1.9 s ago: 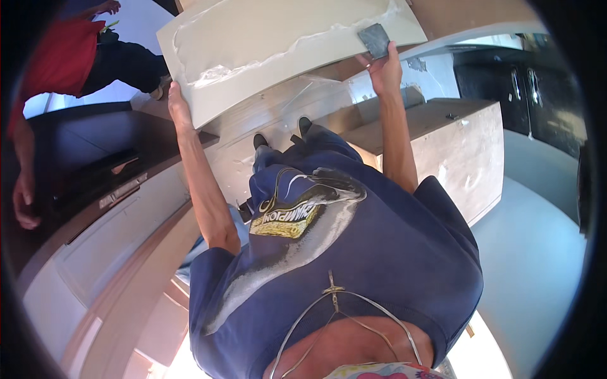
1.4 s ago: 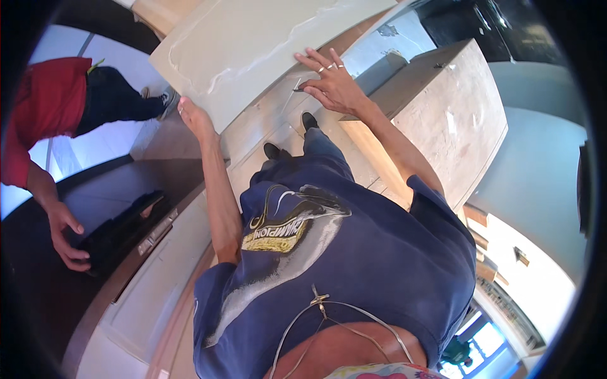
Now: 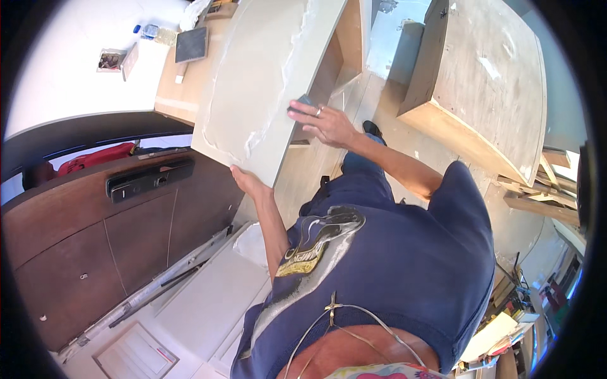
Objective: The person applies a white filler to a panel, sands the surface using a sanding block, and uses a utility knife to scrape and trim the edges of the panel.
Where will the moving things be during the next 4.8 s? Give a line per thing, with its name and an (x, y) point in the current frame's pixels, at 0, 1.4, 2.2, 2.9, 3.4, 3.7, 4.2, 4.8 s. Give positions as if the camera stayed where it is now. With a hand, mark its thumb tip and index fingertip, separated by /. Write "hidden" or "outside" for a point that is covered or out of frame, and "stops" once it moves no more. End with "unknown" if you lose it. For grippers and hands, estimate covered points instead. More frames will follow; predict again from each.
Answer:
beige panel with white filler: (261, 81) (268, 59) (261, 63) (262, 65) (265, 65) (264, 63) (272, 59) (257, 87)
small dark gray sanding pad: (303, 103) outside (360, 9) (360, 11) (340, 7) (341, 7) (325, 37) (304, 80)
left hand: (231, 165)/(236, 151) (212, 99)/(205, 99) (208, 101)/(201, 101) (210, 103)/(203, 103) (209, 100)/(202, 102) (210, 100)/(204, 100) (210, 98)/(204, 97) (210, 93)/(209, 91)
right hand: (306, 118)/(291, 105) (346, 1)/outside (363, 12)/(362, 5) (359, 18)/(358, 9) (342, 15)/(336, 2) (339, 18)/(336, 4) outside (307, 95)/(301, 78)

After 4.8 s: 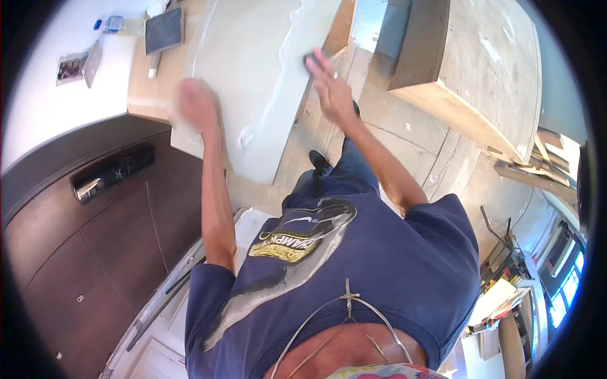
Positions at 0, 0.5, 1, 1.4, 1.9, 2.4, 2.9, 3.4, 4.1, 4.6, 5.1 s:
beige panel with white filler: (251, 71) (246, 85) (222, 131) (222, 131) (222, 131) (222, 131) (221, 129) (225, 104) (244, 67) stops
small dark gray sanding pad: (311, 62) (310, 45) (352, 121) (363, 121) (347, 108) (335, 113) (337, 113) (312, 147) (293, 128) (284, 139) (284, 137)
left hand: (192, 83)/(191, 79) (200, 70)/(200, 65) (305, 131)/(298, 105) (300, 177)/(308, 161) (283, 196)/(288, 183) (281, 169)/(269, 156) (278, 172)/(269, 158) (276, 119)/(285, 109) (318, 52)/(331, 46) stops
right hand: (316, 79)/(306, 59) (307, 91)/(302, 68) (349, 161)/(347, 142) (359, 159)/(359, 136) (336, 151)/(333, 127) (324, 154)/(321, 132) (332, 151)/(328, 129) (298, 185)/(305, 165) (272, 189)/(285, 168) (271, 193)/(283, 171) (268, 192)/(282, 171)

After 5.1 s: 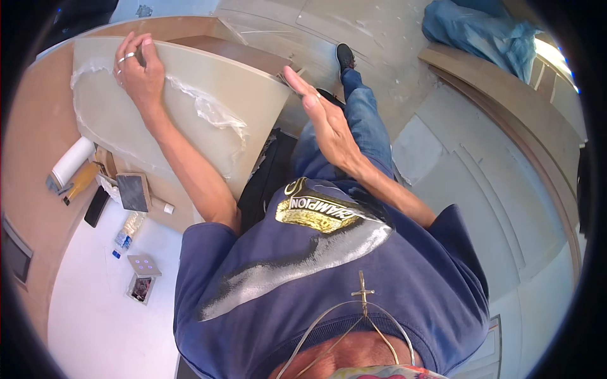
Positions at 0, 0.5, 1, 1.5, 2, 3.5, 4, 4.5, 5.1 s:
beige panel with white filler: (171, 114) (171, 119) (172, 120) (170, 121) (173, 121) (161, 92) stops
small dark gray sanding pad: (287, 78) (284, 76) (300, 139) (303, 127) (321, 117) (158, 194) stops
left hand: (146, 40)/(146, 34) (148, 41)/(149, 35) (147, 41)/(148, 36) (147, 42)/(148, 37) (148, 40)/(148, 33) (165, 22)/(167, 20) (161, 30)/(160, 28) stops
right hand: (309, 97)/(289, 74) (307, 98)/(288, 76) (321, 124)/(308, 127) (330, 109)/(318, 113) (339, 99)/(317, 105) unknown

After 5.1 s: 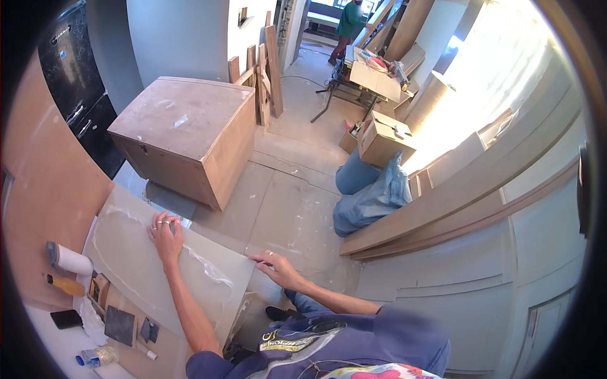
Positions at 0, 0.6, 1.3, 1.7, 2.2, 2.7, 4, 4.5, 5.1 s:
yellow utility knife: (92, 287) (92, 287) (92, 287) (92, 287) hidden hidden (66, 261) (251, 202) (334, 187)
left hand: (177, 222)/(175, 221) (177, 221)/(176, 220) (179, 221)/(178, 220) (177, 219)/(176, 216) (91, 272)/(90, 270) (94, 277)/(93, 276) (60, 279)/(53, 274) (235, 230)/(230, 223) (251, 214)/(246, 208)
right hand: (256, 266)/(251, 254) (258, 263)/(259, 259) (261, 262)/(261, 258) (264, 260)/(262, 257) (259, 249)/(259, 253) (251, 248)/(251, 254) (248, 237)/(251, 229) (257, 219)/(241, 209) (348, 191)/(337, 188)

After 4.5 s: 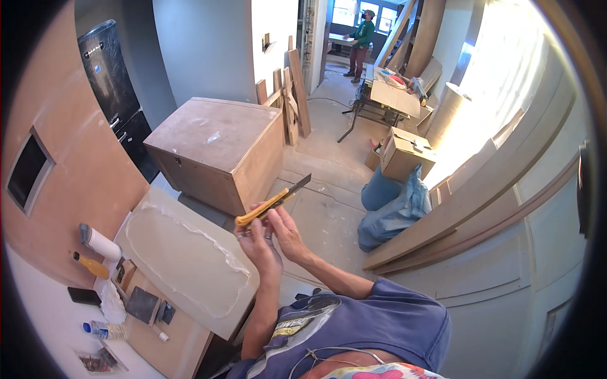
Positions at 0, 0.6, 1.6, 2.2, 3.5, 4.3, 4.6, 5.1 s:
yellow utility knife: (270, 203) (355, 188) (321, 217) (315, 238) (280, 249) (272, 246) (295, 250) (295, 277)
left hand: (253, 220)/(250, 215) (269, 212)/(266, 208) (275, 261)/(274, 258) (276, 263)/(276, 258) (237, 214)/(235, 215) (237, 214)/(235, 215) (240, 214)/(238, 214) (232, 217)/(231, 216)
right hand: (272, 211)/(259, 203) (356, 194)/(347, 192) (321, 215)/(317, 215) (310, 236)/(310, 229) (275, 261)/(277, 255) (274, 261)/(270, 252) (292, 244)/(286, 248) (288, 264)/(282, 276)

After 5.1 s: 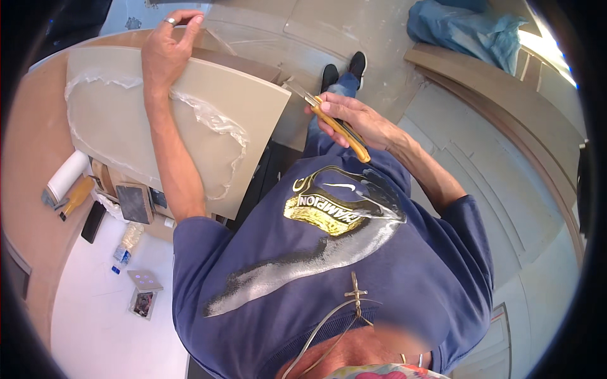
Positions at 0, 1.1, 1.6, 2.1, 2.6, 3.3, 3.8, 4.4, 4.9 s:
yellow utility knife: (332, 121) (327, 153) (332, 123) (322, 105) (309, 72) (317, 52) (318, 74) (314, 74) (320, 73)
left hand: (198, 17)/(198, 13) (191, 30)/(194, 21) (196, 24)/(197, 19) (216, 16)/(215, 15) (210, 12)/(208, 11) stops
right hand: (322, 102)/(308, 114) (315, 134)/(302, 149) (328, 111)/(312, 116) (309, 128)/(306, 96) (297, 89)/(301, 78) (295, 67)/(290, 51) (300, 87)/(302, 82) (298, 85)/(305, 75) (304, 86)/(311, 80)

